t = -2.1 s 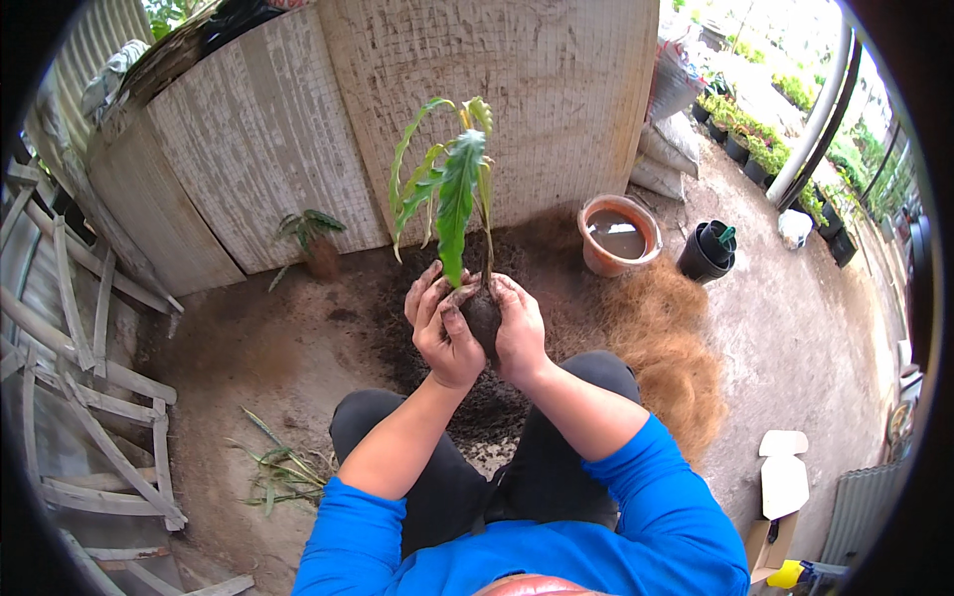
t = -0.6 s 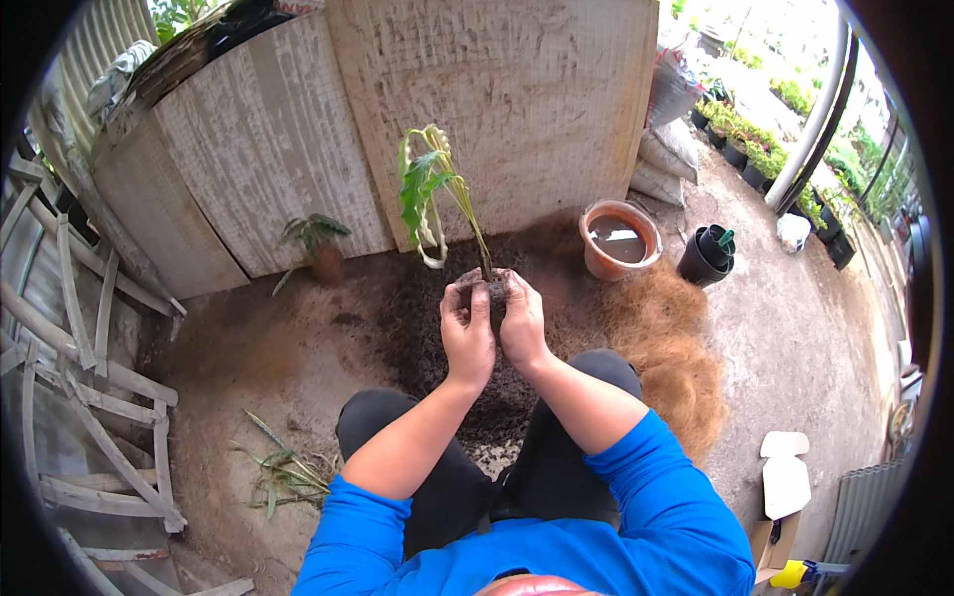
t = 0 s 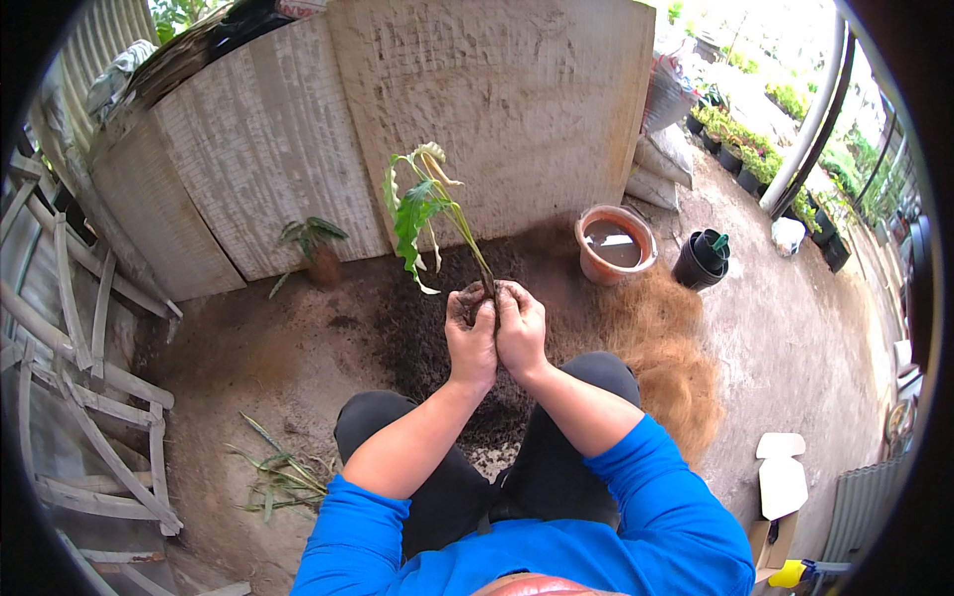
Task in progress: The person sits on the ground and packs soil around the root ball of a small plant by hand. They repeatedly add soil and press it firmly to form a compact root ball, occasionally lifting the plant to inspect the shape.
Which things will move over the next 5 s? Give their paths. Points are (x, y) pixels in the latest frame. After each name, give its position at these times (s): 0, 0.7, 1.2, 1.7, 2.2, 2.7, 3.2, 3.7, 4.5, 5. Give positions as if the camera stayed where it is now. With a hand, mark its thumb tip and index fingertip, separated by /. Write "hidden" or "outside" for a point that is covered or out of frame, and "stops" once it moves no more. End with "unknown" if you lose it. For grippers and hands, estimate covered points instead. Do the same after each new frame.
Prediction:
leafy plant with soil root ball: (490, 302) (478, 298) (460, 303) (462, 303) (466, 302) (488, 302) (496, 298) (500, 298) (504, 303) (505, 305)
left hand: (489, 302)/(481, 294) (448, 288)/(474, 278) (429, 279)/(472, 270) (430, 280)/(474, 276) (432, 270)/(471, 274) (478, 280)/(491, 281) (493, 295)/(501, 288) (498, 297)/(505, 290) (505, 300)/(512, 294) (509, 301)/(513, 297)
right hand: (501, 291)/(485, 290) (500, 282)/(484, 264) (458, 315)/(464, 279) (461, 317)/(467, 289) (482, 300)/(482, 271) (490, 280)/(481, 274) (497, 277)/(488, 277) (503, 276)/(491, 277) stops

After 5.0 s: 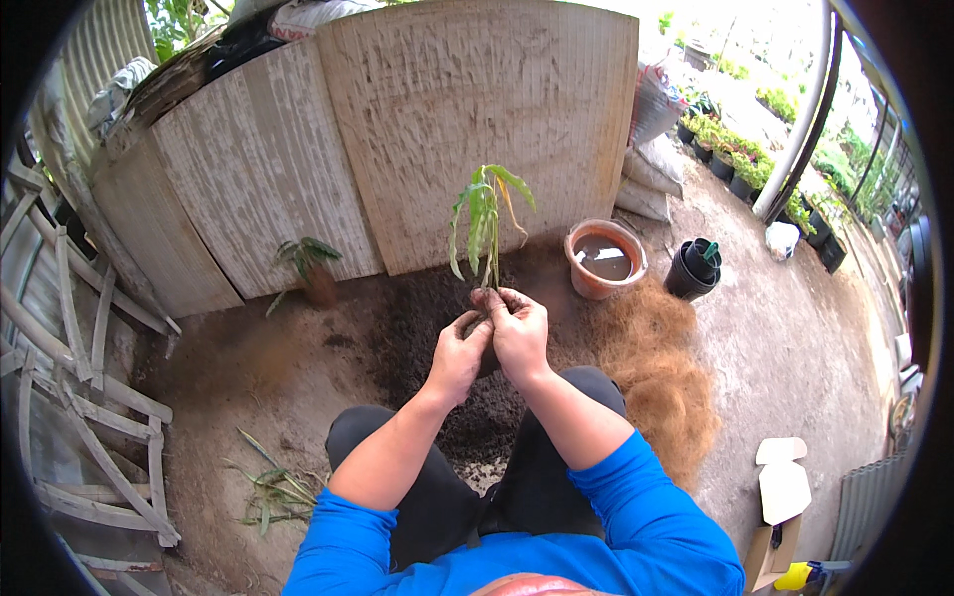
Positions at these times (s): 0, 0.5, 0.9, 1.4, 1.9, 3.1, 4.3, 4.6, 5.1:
leafy plant with soil root ball: (487, 322) (487, 323) (470, 327) (460, 322) (453, 318) (446, 323) (471, 339) (469, 349) (476, 342)
left hand: (491, 318)/(497, 314) (492, 321)/(498, 316) (439, 293)/(470, 301) (434, 294)/(462, 300) (413, 292)/(453, 291) (405, 295)/(446, 295) (445, 328)/(469, 315) (444, 343)/(469, 324) (447, 333)/(440, 306)
right hand: (489, 295)/(479, 295) (490, 293)/(480, 294) (500, 281)/(479, 281) (474, 310)/(468, 287) (491, 296)/(472, 273) (462, 331)/(454, 308) (488, 324)/(470, 306) (490, 330)/(468, 314) (495, 320)/(471, 325)

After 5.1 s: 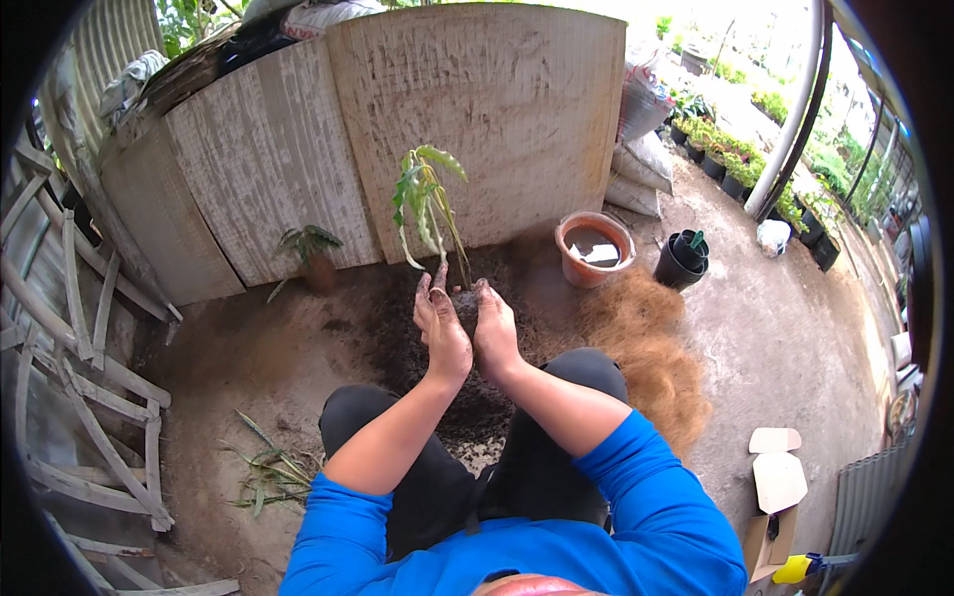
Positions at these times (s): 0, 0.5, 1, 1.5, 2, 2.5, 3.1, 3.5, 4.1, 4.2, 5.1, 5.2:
leafy plant with soil root ball: (465, 305) (448, 289) (429, 288) (455, 299) (440, 295) (440, 301) (438, 297) stops
left hand: (438, 292)/(433, 274) (413, 264)/(445, 266) (395, 259)/(434, 268) (424, 275)/(457, 283) (410, 278)/(441, 272) (409, 282)/(438, 281) (403, 273)/(436, 274) (403, 269)/(440, 275) (401, 273)/(432, 275) stops
right hand: (483, 286)/(462, 291) (472, 272)/(455, 267) (449, 279)/(449, 253) (491, 266)/(470, 261) (454, 288)/(444, 276) (448, 293)/(444, 285) (451, 294)/(446, 278) (439, 305)/(434, 287) (442, 301)/(438, 282) (448, 297)/(445, 275) (439, 289)/(443, 261) (436, 292)/(440, 264)

